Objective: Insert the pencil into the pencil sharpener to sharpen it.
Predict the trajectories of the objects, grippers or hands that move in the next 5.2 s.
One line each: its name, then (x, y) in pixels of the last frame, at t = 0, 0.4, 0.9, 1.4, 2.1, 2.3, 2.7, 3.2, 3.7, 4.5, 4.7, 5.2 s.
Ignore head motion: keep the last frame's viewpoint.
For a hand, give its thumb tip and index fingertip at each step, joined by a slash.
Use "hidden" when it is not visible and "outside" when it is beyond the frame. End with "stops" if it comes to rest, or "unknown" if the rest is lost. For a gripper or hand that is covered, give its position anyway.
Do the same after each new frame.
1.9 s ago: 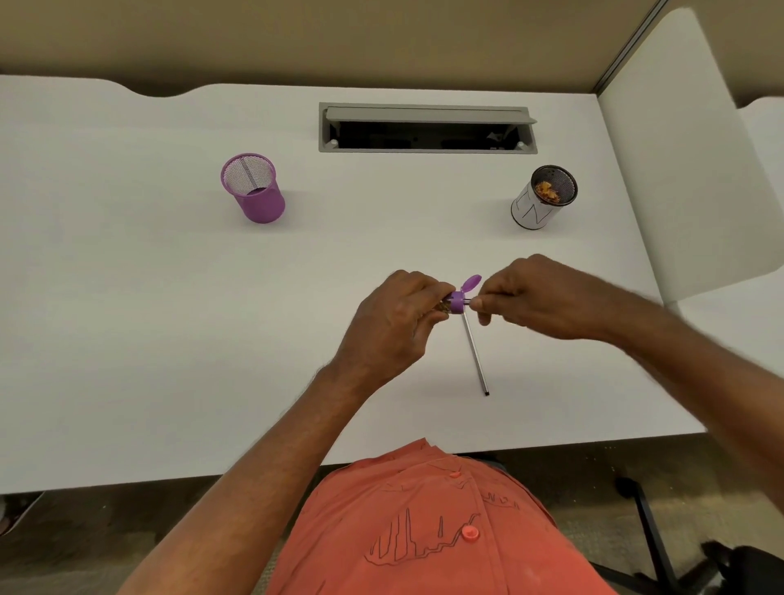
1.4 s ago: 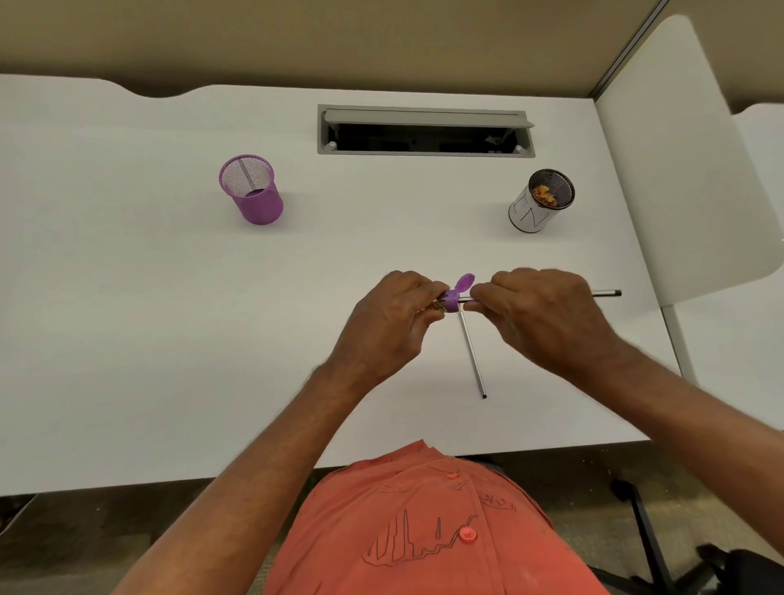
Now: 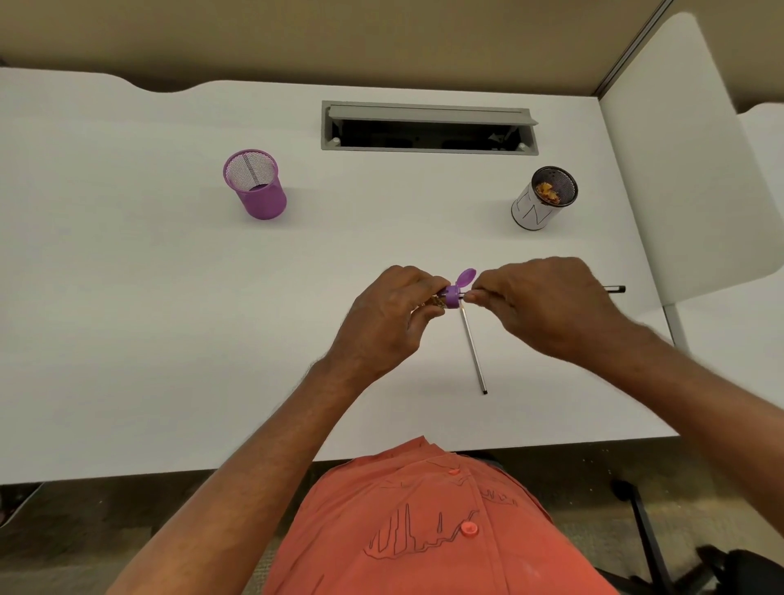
grey striped pencil: (539, 292) (540, 286) (528, 298) (540, 299) (525, 300) (524, 294) (528, 283) (530, 280) (531, 284) (530, 276) (521, 288) (534, 276)
purple sharpener top with flip lid: (452, 296) (453, 294) (455, 299) (435, 284) (435, 286) (443, 293) (444, 292) (445, 289) (448, 290) (448, 287) (451, 290) (449, 284)
clear sharpener shavings container: (430, 302) (430, 300) (433, 304) (414, 289) (414, 291) (421, 297) (423, 297) (423, 295) (426, 296) (428, 292) stops
left hand: (435, 309)/(444, 288) (436, 306)/(444, 285) (438, 309)/(447, 289) (421, 296)/(430, 277) (422, 298)/(433, 279) (431, 305)/(438, 283) (431, 304)/(438, 283) (429, 301)/(440, 280) (433, 302)/(440, 280) (431, 298)/(440, 276) (435, 301)/(442, 280) (432, 294)/(439, 272)
right hand: (475, 291)/(493, 301) (492, 295)/(495, 294) (474, 289)/(490, 314) (495, 279)/(494, 311) (484, 298)/(470, 283) (480, 303)/(472, 285) (475, 289)/(492, 293) (488, 282)/(492, 283) (477, 294)/(478, 284) (483, 276)/(495, 282) (465, 279)/(478, 306) (481, 278)/(490, 282)

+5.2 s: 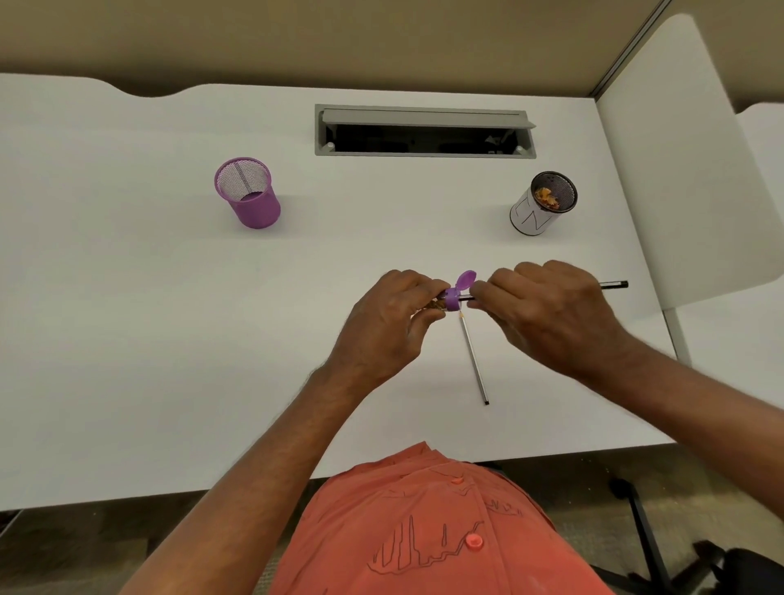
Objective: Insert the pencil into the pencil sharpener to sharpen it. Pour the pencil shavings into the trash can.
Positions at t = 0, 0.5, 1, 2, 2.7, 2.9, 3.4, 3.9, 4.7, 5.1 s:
grey striped pencil: (539, 292) (535, 295) (530, 303) (545, 295) (534, 308) (536, 310) (479, 351) (466, 358) (475, 356) (473, 358)
purple sharpener top with flip lid: (451, 299) (451, 298) (451, 304) (458, 304) (458, 303) (440, 291) (422, 290) (413, 305) (420, 306) (477, 271)
clear sharpener shavings container: (430, 304) (428, 304) (433, 308) (436, 309) (438, 307) (419, 298) (400, 297) (390, 313) (397, 315) (454, 280)
left hand: (434, 311)/(441, 287) (433, 309)/(441, 285) (434, 316)/(439, 292) (440, 316)/(450, 294) (441, 314)/(449, 292) (426, 304)/(433, 283) (411, 305)/(417, 280) (402, 319)/(410, 297) (409, 320)/(417, 298) (468, 286)/(477, 263)
right hand: (484, 294)/(493, 298) (482, 302)/(486, 297) (465, 298)/(476, 311) (498, 305)/(494, 306) (482, 297)/(492, 327) (493, 290)/(491, 322) (473, 325)/(457, 315) (450, 343)/(454, 335) (478, 328)/(479, 327) (522, 233)/(509, 227)

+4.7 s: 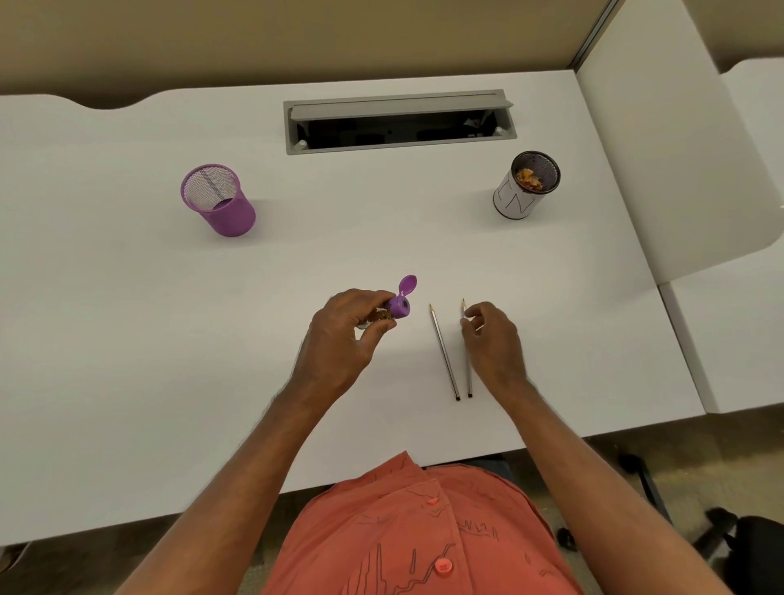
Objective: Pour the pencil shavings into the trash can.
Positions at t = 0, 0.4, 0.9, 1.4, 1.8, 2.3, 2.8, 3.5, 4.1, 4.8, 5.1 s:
purple sharpener top with flip lid: (399, 305) (457, 264) (494, 217) (511, 200) (519, 191) (531, 170) (543, 151) (545, 149) (542, 151) (553, 155) (555, 154)
clear sharpener shavings container: (376, 317) (434, 275) (468, 232) (485, 212) (493, 203) (508, 179) (522, 157) (523, 156) (521, 157) (514, 159) (514, 160)
left hand: (389, 321)/(395, 298) (449, 280)/(455, 255) (485, 234)/(487, 210) (500, 215)/(501, 192) (508, 206)/(508, 184) (524, 181)/(524, 162) (535, 157)/(537, 144) (534, 158)/(538, 142) (529, 159)/(530, 143) (519, 163)/(519, 150) (519, 165)/(519, 151)
right hand: (467, 321)/(467, 319) (500, 220)/(487, 215) (509, 214)/(508, 203) (509, 207)/(513, 183) (516, 199)/(525, 174) (527, 179)/(525, 160) (539, 160)/(538, 144) (541, 157)/(541, 142) (539, 158)/(541, 140) (545, 164)/(545, 146) (547, 160)/(546, 141)

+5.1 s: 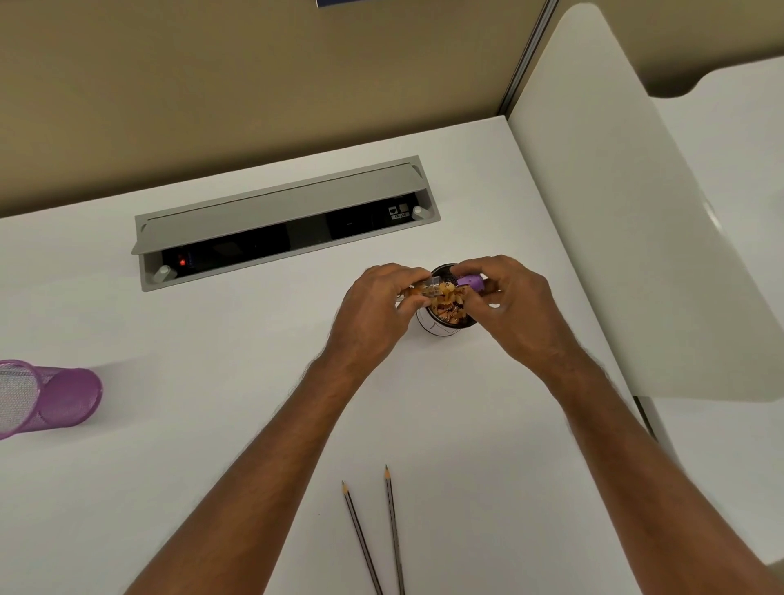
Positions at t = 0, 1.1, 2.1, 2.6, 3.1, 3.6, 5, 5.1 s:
purple sharpener top with flip lid: (472, 285) (473, 281) (478, 286) (476, 288) (467, 288) (466, 287) (385, 391) (383, 393)
left hand: (427, 300)/(426, 276) (423, 300)/(422, 274) (422, 304)/(422, 278) (422, 303)/(422, 278) (422, 303)/(419, 275) (420, 302)/(418, 275) (416, 311)/(415, 284) (416, 312)/(415, 284)
right hand: (462, 292)/(457, 267) (467, 290)/(465, 268) (470, 289)/(464, 281) (460, 292)/(459, 268) (463, 289)/(459, 271) (466, 280)/(464, 274) (381, 400)/(389, 379) (379, 402)/(387, 380)

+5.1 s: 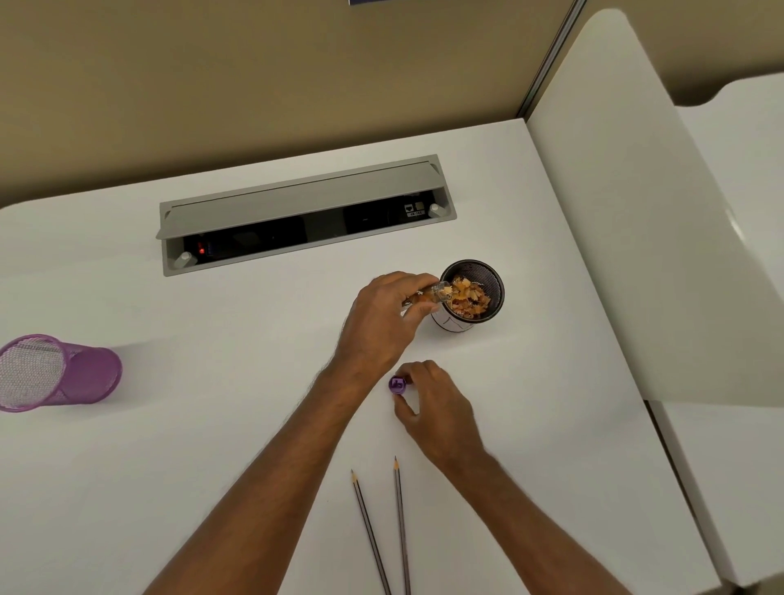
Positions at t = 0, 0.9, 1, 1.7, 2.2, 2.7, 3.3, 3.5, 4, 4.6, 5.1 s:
clear sharpener shavings container: (428, 294) (465, 301) (471, 304) (500, 290) (503, 286) (501, 285) (498, 293) (498, 285) (499, 282) (494, 277) (501, 283)
left hand: (433, 305)/(433, 277) (466, 314)/(464, 291) (469, 314)/(468, 290) (483, 318)/(449, 259) stops
right hand: (391, 394)/(400, 373) (472, 331)/(491, 304) (477, 328)/(490, 305) (502, 301)/(506, 269) (499, 290)/(505, 272) (500, 293)/(505, 270) (498, 290)/(497, 265) (498, 290)/(492, 269) (500, 290)/(494, 270) (495, 278)/(492, 259) (500, 287)/(500, 266)

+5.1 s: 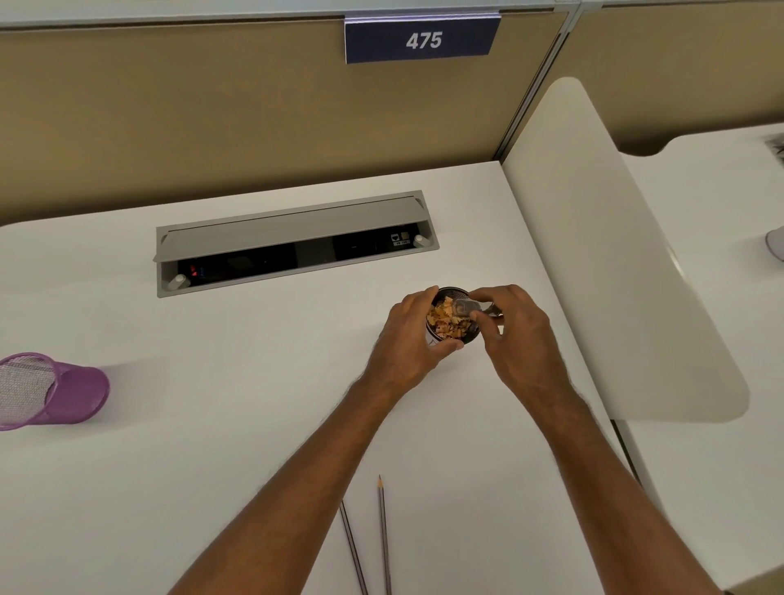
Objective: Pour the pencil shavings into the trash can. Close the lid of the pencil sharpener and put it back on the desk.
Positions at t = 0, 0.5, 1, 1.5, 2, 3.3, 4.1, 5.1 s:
purple sharpener top with flip lid: hidden (382, 406) (380, 403) (394, 413) (392, 410) (366, 404) (338, 336) (338, 350)
clear sharpener shavings container: (478, 309) (489, 322) (450, 402) (428, 417) (424, 419) (385, 419) (357, 348) (361, 362)
left hand: (462, 342)/(433, 289) (413, 378)/(384, 329) (384, 415)/(380, 395) (397, 424)/(398, 401) (396, 418)/(393, 391) (370, 411)/(373, 385) (303, 395)/(292, 364) (303, 484)/(288, 460)
right hand: (478, 313)/(477, 293) (505, 330)/(504, 315) (452, 416)/(455, 393) (426, 423)/(425, 398) (423, 428)/(427, 402) (379, 423)/(383, 414) (358, 348)/(366, 341) (406, 479)/(411, 478)

